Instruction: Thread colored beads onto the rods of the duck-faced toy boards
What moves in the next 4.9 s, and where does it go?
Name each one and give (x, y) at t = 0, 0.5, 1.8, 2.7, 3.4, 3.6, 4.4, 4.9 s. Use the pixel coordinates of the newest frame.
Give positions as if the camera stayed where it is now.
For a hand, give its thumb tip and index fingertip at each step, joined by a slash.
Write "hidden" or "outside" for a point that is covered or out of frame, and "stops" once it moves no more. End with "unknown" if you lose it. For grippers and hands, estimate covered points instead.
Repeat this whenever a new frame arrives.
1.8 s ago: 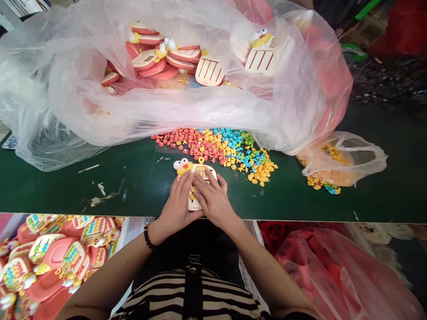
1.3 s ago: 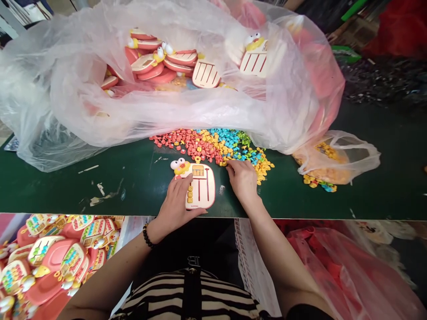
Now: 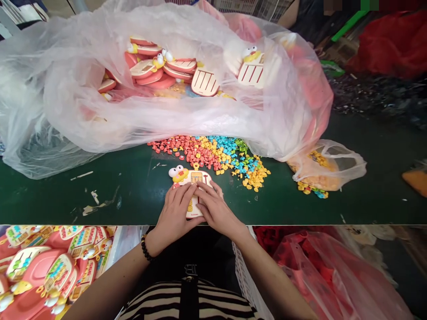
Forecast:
left hand: (205, 215)/(197, 186) (206, 212)/(203, 194) (207, 212)/(202, 191) (208, 212)/(202, 191) (208, 216)/(204, 188) (214, 218)/(212, 185) (215, 215)/(204, 185) (211, 215)/(208, 194)
right hand: (200, 202)/(188, 190) (239, 165)/(239, 155) (237, 163)/(228, 155) (209, 182)/(205, 174) (239, 167)/(238, 166) (238, 168)/(235, 164) (208, 178)/(203, 173) (210, 193)/(203, 181)

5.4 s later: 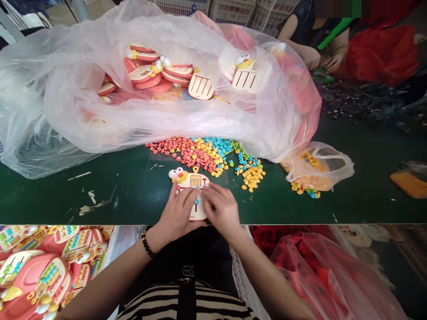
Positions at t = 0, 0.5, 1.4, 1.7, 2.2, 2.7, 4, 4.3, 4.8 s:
blue bead: hidden (199, 188) (198, 192) (198, 194) (198, 194) (197, 193) (197, 203) stops
green bead: hidden hidden (206, 177) (206, 182) (206, 191) (206, 199) (206, 202) stops
blue bead: hidden hidden (210, 169) (204, 178) (213, 180) hidden hidden (204, 176) (196, 194)
left hand: (206, 220)/(203, 190) (209, 216)/(201, 195) (209, 216)/(205, 194) (209, 216)/(206, 193) (208, 216)/(204, 194) (209, 214)/(198, 186) (206, 213)/(199, 191) (206, 213)/(199, 191) (204, 208)/(197, 185)
right hand: (209, 194)/(201, 189) (227, 160)/(227, 159) (216, 167)/(212, 166) (208, 178)/(202, 178) (214, 176)/(208, 176) (207, 191)/(199, 185) (203, 176)/(199, 176) (207, 185)/(202, 182) (195, 197)/(193, 177)

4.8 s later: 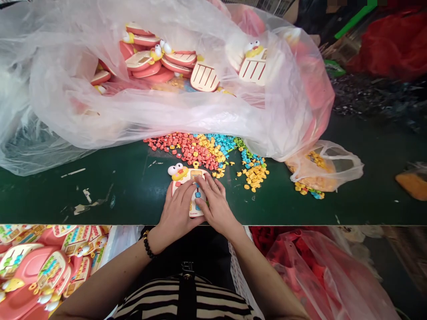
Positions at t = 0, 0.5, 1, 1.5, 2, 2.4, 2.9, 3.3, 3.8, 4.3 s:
right hand: (197, 198)/(195, 177) (215, 204)/(211, 205) (235, 154)/(227, 148) (231, 154)/(227, 150) (205, 178)/(197, 173) (229, 162)/(226, 163) (205, 181)/(202, 183) (226, 149)/(225, 150) (211, 171)/(207, 174) (211, 170)/(204, 167)

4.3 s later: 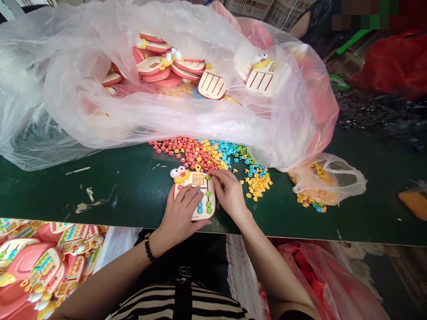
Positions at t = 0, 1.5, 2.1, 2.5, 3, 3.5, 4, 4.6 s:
green bead: (208, 178) (207, 178) (207, 187) (208, 193) stops
yellow bead: hidden hidden hidden hidden (249, 195) (232, 189) (208, 176) hidden
right hand: (213, 176)/(206, 173) (216, 185)/(204, 174) (215, 182)/(201, 173) (258, 194)/(252, 186) (253, 194)/(248, 193) (230, 189)/(230, 183) (210, 175)/(206, 172) (209, 177)/(202, 173)

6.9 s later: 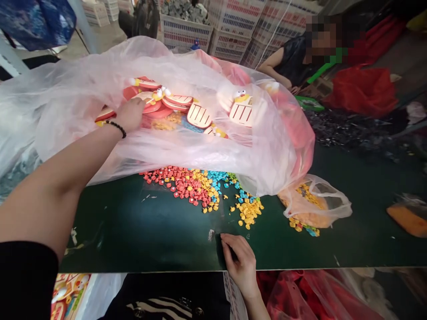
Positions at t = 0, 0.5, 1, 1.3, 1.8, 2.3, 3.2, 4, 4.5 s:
duck-faced toy board: (145, 100) (138, 98) (112, 241) (147, 242) (169, 234) (173, 236) (173, 232) (184, 230) (184, 230)
left hand: (149, 104)/(142, 105) (142, 92)/(138, 97) (109, 265)/(111, 255) (164, 252)/(170, 238) (167, 267)/(175, 241) (178, 260)/(180, 237) (179, 260)/(180, 236) (188, 260)/(185, 226) (189, 258)/(183, 228)
right hand: (225, 242)/(218, 239) (225, 238)/(220, 236) (170, 207)/(165, 203) (184, 194)/(182, 191) (189, 206)/(185, 205) (189, 212)/(182, 210) (176, 226)/(164, 224) (199, 205)/(194, 204) (197, 213)/(188, 210)

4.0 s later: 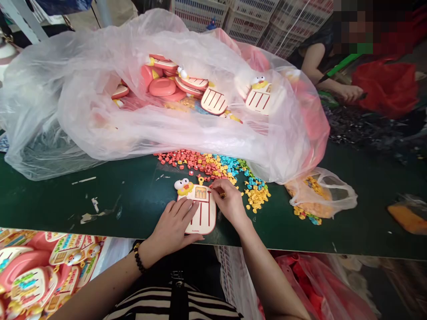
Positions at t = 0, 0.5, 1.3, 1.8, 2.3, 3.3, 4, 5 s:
left hand: (201, 235)/(199, 206) (202, 233)/(197, 207) (201, 233)/(197, 211) (200, 232)/(197, 210) (198, 233)/(195, 214) (197, 233)/(193, 206) (197, 233)/(192, 202) (200, 233)/(189, 202)
right hand: (213, 187)/(208, 186) (211, 194)/(203, 191) (210, 194)/(206, 192) (211, 193)/(204, 193) (192, 204)/(183, 202) (211, 191)/(206, 191) (209, 181)/(204, 181) (207, 201)/(205, 188)

